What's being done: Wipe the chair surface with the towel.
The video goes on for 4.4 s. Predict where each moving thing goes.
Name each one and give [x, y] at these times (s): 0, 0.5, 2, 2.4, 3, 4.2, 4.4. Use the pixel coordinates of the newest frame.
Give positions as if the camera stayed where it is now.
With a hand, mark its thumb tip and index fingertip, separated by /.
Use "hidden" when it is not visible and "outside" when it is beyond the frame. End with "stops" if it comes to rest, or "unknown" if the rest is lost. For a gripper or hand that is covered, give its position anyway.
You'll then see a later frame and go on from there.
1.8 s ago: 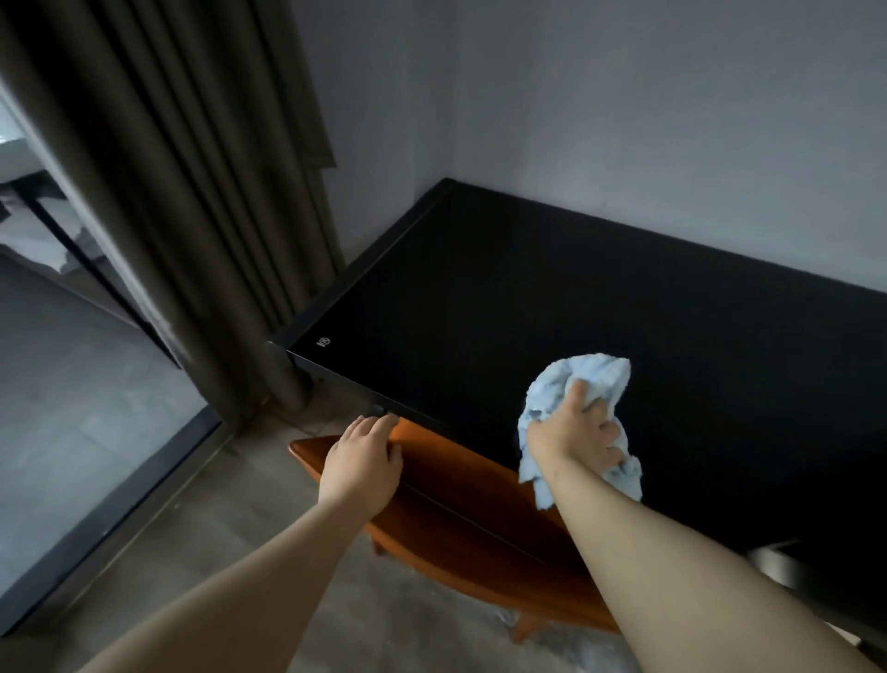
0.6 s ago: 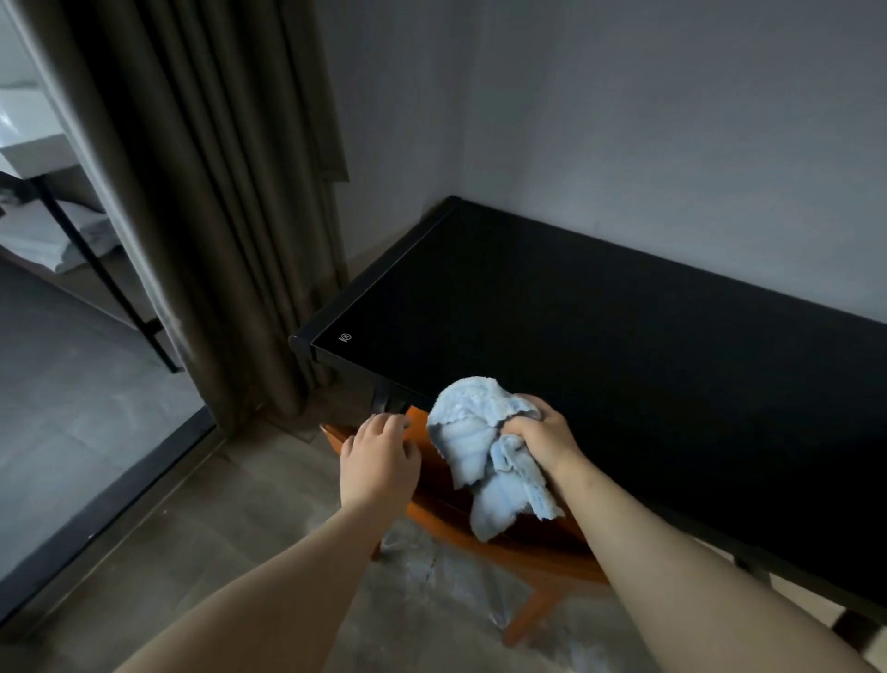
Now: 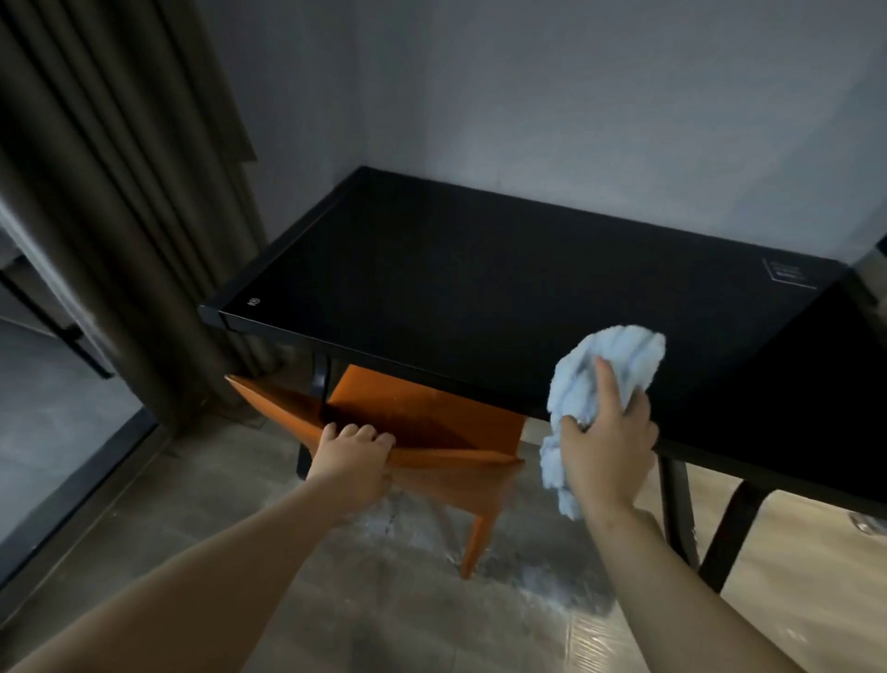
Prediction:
light blue towel: [596, 395] [487, 428] [425, 614] [404, 566] [611, 571] [733, 549] [625, 540]
orange chair: [416, 430] [386, 425] [383, 499] [392, 482] stops
left hand: [394, 468]/[395, 432] [355, 452]/[375, 439] [253, 648]/[268, 643] [370, 546]/[374, 491] [608, 557]/[573, 497] [661, 533]/[654, 500] [617, 523]/[609, 486]
right hand: [567, 414]/[599, 357] [440, 484]/[442, 435] outside/[360, 659] [381, 537]/[385, 528] [621, 561]/[634, 522] [699, 473]/[693, 473] [652, 443]/[653, 451]

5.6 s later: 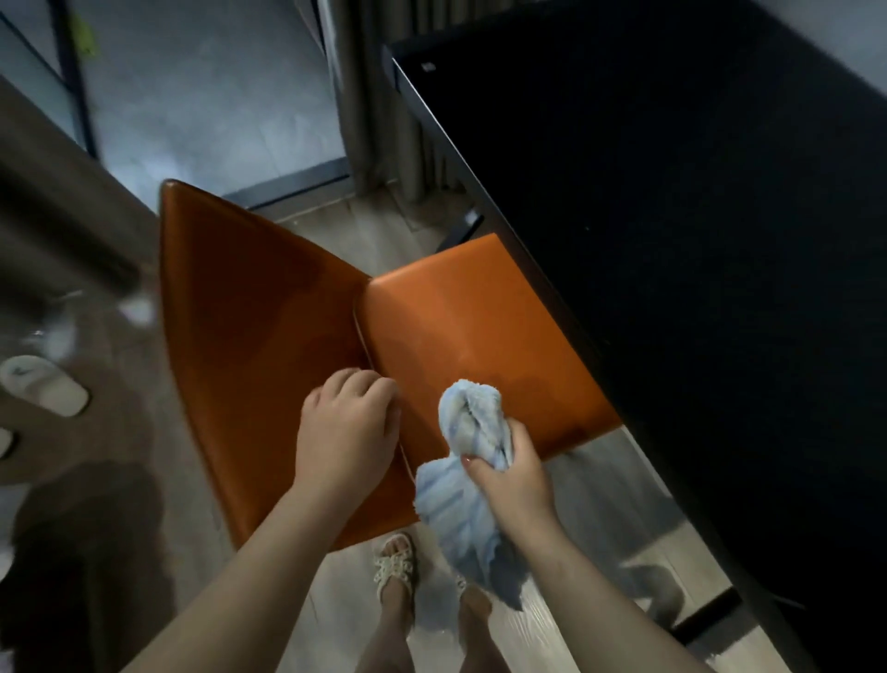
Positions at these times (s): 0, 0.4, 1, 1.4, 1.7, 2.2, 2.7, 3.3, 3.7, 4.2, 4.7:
light blue towel: [466, 486] [399, 518] [295, 505] [210, 563] [219, 558] [403, 401] [436, 385] [450, 303] [334, 286] [348, 286] [439, 266]
orange chair: [450, 354] [450, 354] [417, 378] [377, 403] [386, 394] stops
left hand: [394, 407]/[396, 387] [235, 400]/[179, 326] [144, 404]/[120, 391] [7, 468]/outside outside [310, 403]/[308, 369] [363, 407]/[327, 350] [352, 376]/[313, 350] [343, 380]/[314, 348] [337, 380]/[318, 347] [346, 384]/[315, 344]
right hand: [464, 450]/[476, 426] [410, 470]/[431, 469] [283, 491]/[298, 488] [190, 559]/[231, 537] [215, 533]/[231, 519] [400, 378]/[406, 361] [413, 436]/[394, 394] [432, 299]/[424, 287] [312, 308]/[284, 299] [306, 303]/[303, 300] [408, 260]/[409, 258]

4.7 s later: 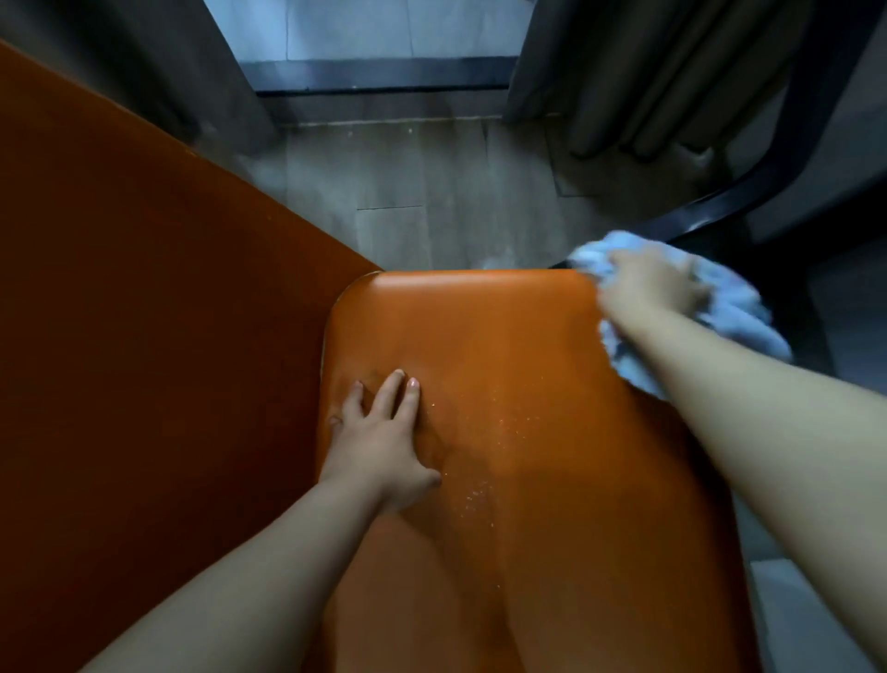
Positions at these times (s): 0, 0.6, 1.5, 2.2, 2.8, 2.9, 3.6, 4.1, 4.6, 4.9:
light blue towel: [672, 308] [678, 331] [677, 404] [659, 313] [702, 475] [715, 590] [694, 482] [668, 468] [660, 496] [642, 424]
left hand: [445, 464]/[411, 366] [437, 455]/[411, 365] [437, 460]/[410, 367] [434, 461]/[411, 369] [416, 465]/[407, 369] [406, 463]/[406, 370] [398, 466]/[407, 371] [419, 452]/[412, 372] [424, 432]/[410, 373] [423, 431]/[409, 374]
right hand: [618, 274]/[613, 268] [669, 291]/[673, 267] [632, 409]/[607, 361] [618, 300]/[600, 257] [659, 476]/[641, 434] [661, 619]/[639, 562] [652, 456]/[635, 417] [622, 443]/[609, 408] [594, 501]/[588, 450] [589, 418]/[588, 371]

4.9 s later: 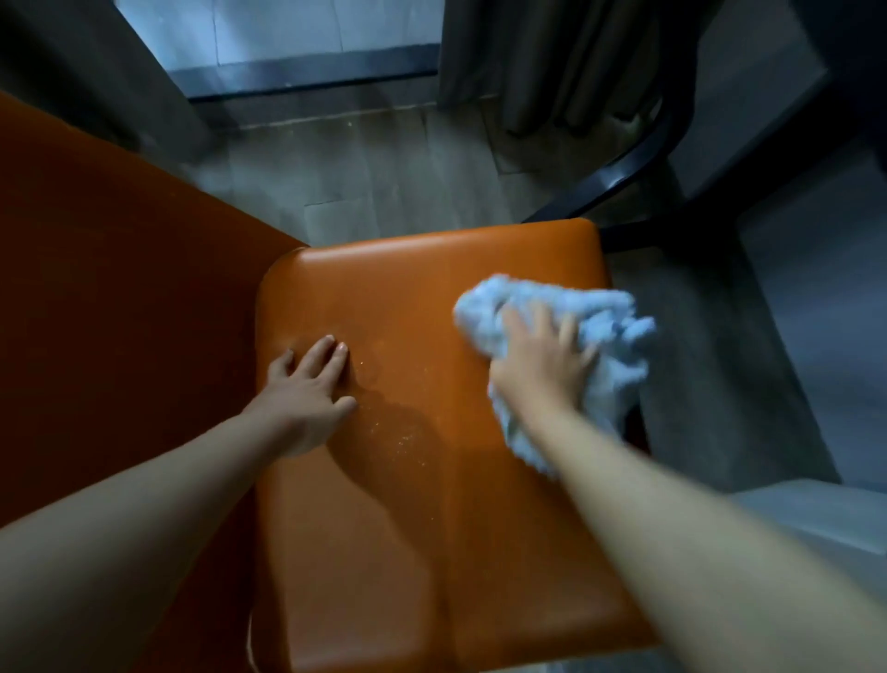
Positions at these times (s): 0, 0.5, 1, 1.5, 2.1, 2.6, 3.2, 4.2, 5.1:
light blue towel: [554, 358] [551, 357] [559, 319] [546, 315] [426, 297] [351, 271] [365, 268] [457, 367] [350, 285]
left hand: [355, 388]/[340, 340] [359, 394]/[338, 339] [358, 395]/[338, 337] [356, 396]/[341, 338] [361, 405]/[344, 338] [363, 406]/[346, 337] [349, 420]/[350, 346] [332, 457]/[264, 399] [278, 450]/[248, 394]
right hand: [508, 358]/[504, 317] [504, 355]/[500, 310] [512, 310]/[513, 269] [494, 318]/[498, 265] [368, 328]/[342, 290] [300, 307]/[266, 277] [301, 287]/[293, 252] [402, 399]/[374, 366] [264, 298]/[265, 259]

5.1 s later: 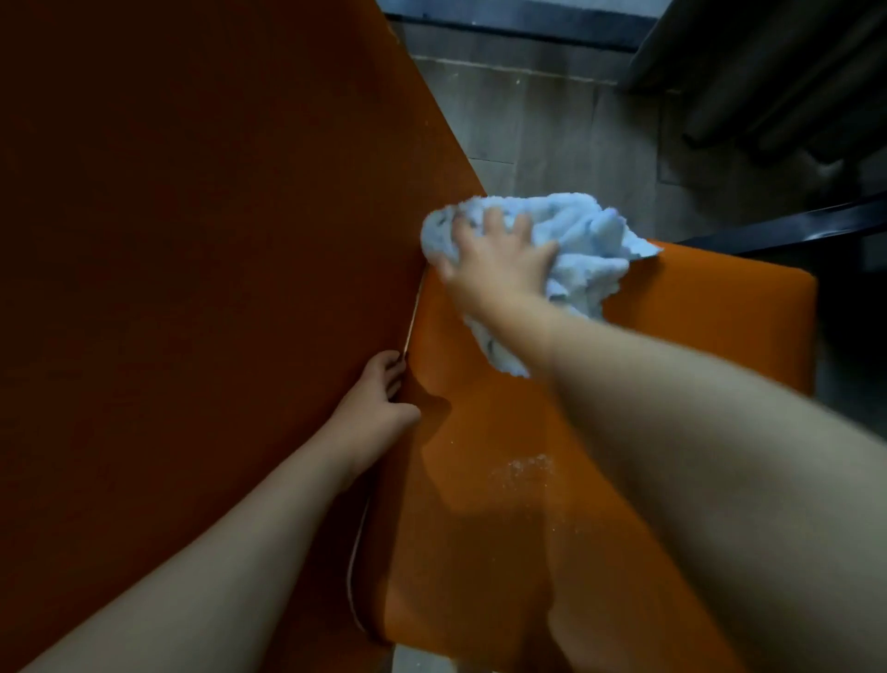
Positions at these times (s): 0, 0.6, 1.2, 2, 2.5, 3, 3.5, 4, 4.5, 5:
light blue towel: [534, 268] [503, 303] [525, 268] [545, 403] [540, 460] [541, 469] [545, 516] [534, 535] [573, 524] [660, 484]
left hand: [422, 410]/[398, 342] [414, 409]/[408, 345] [428, 404]/[401, 340] [377, 408]/[380, 368] [384, 428]/[383, 378] [386, 461]/[410, 424] [386, 412]/[406, 422] [402, 442]/[398, 430] [437, 479]/[410, 437] [460, 481]/[446, 418]
right hand: [447, 254]/[455, 213] [421, 337]/[402, 308] [457, 250]/[451, 214] [480, 438]/[437, 418] [483, 481]/[441, 450] [483, 511]/[440, 489] [488, 529]/[444, 498] [470, 582]/[442, 565] [551, 658]/[524, 635] [629, 505]/[603, 446]

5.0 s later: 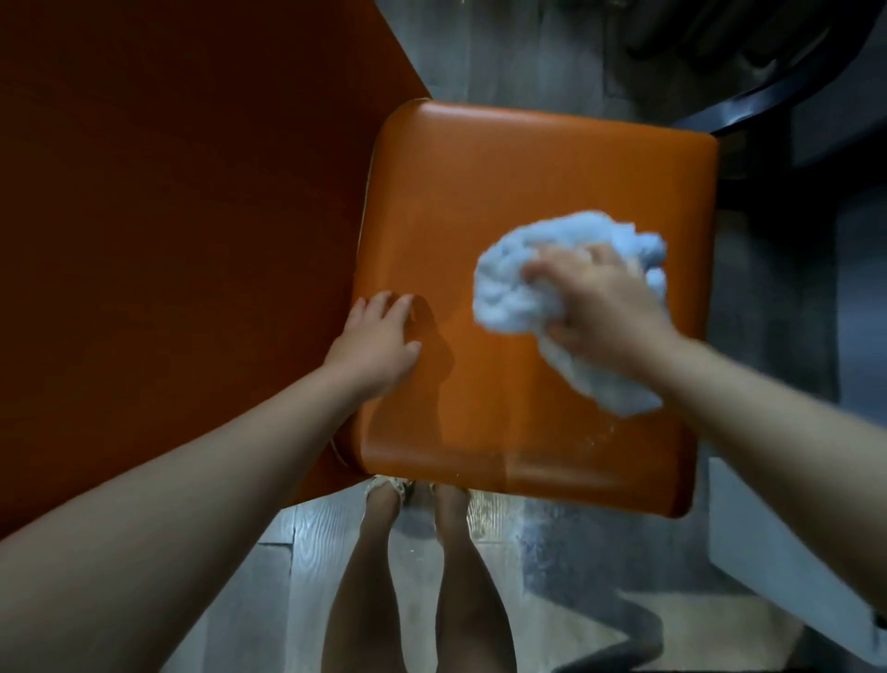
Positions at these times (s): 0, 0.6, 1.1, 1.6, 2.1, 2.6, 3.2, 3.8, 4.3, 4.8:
light blue towel: [575, 298] [622, 300] [605, 325] [598, 340] [649, 352] [650, 384] [618, 415] [509, 438] [574, 498] [700, 534]
left hand: [416, 330]/[401, 283] [415, 350]/[389, 292] [415, 359]/[388, 295] [408, 359]/[389, 292] [415, 371]/[391, 294] [418, 392]/[399, 313] [418, 397]/[402, 315] [365, 390]/[388, 332] [372, 441]/[403, 378] [362, 452]/[400, 387]
right hand: [553, 322]/[529, 275] [585, 304]/[606, 242] [575, 323]/[579, 262] [561, 348]/[559, 290] [611, 368]/[618, 314] [613, 399]/[618, 344] [572, 447]/[575, 387] [463, 494]/[465, 426] [530, 488]/[570, 431] [663, 527]/[708, 486]

